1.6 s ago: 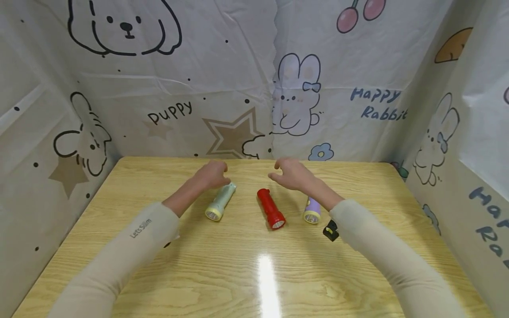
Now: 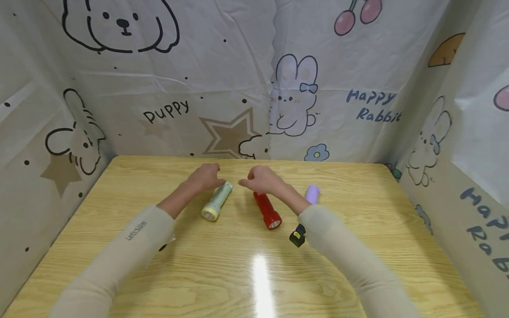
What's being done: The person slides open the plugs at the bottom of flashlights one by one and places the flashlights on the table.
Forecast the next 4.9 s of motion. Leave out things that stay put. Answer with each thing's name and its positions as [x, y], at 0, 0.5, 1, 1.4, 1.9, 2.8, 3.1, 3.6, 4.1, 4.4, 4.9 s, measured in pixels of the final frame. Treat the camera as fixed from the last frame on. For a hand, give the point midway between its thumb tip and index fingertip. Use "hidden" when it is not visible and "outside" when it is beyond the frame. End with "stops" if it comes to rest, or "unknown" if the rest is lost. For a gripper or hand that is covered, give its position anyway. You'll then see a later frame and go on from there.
left hand: [218, 174] [218, 176] [217, 178] [217, 178] [217, 180] [220, 185] [219, 188] [217, 188] [218, 186] [218, 184] [220, 181]
right hand: [241, 185] [237, 189] [234, 192] [229, 194] [223, 194] [219, 196] [219, 197] [218, 196] [217, 194] [217, 192] [219, 190]

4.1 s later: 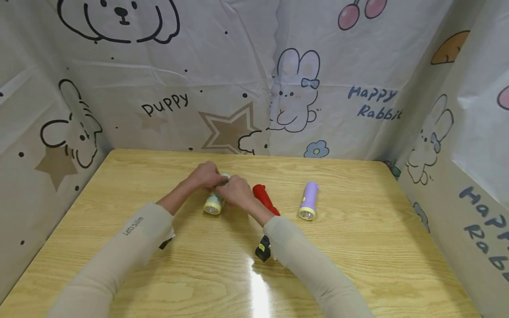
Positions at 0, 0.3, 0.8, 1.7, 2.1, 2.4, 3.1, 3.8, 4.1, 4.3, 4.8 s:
pale green flashlight with yellow rim: [217, 194] [219, 193] [223, 189] [227, 186] [229, 185] [230, 183] [234, 182] [235, 180] [235, 178] stops
left hand: [217, 182] [218, 180] [219, 177] [222, 174] [223, 171] [224, 170] [228, 168] [228, 165] [228, 163] stops
right hand: [216, 190] [217, 188] [218, 185] [219, 182] [222, 180] [224, 179] [227, 175] [228, 172] stops

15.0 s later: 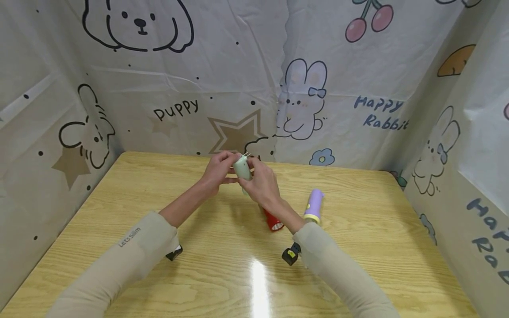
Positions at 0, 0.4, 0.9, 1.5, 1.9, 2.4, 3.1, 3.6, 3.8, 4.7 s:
pale green flashlight with yellow rim: [245, 174] [246, 174] [247, 175] [248, 178] [246, 181] [245, 184] [245, 187] [243, 190] [241, 191] [238, 195]
left hand: [235, 157] [237, 158] [239, 162] [241, 165] [239, 166] [238, 167] [238, 171] [236, 173] [236, 174] [233, 179]
right hand: [238, 171] [239, 170] [240, 170] [240, 172] [238, 174] [237, 177] [237, 181] [234, 183] [234, 185] [230, 191]

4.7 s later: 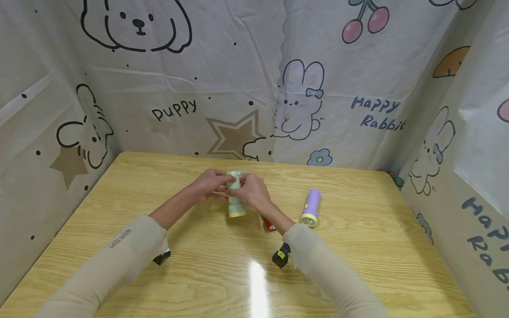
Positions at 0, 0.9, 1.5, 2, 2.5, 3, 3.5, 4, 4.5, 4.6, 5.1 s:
pale green flashlight with yellow rim: [235, 194] [231, 198] [229, 200] [227, 202] [227, 204] stops
left hand: [231, 179] [227, 182] [224, 184] [223, 187] [222, 188] [221, 189] [220, 190] stops
right hand: [228, 190] [224, 195] [224, 196] stops

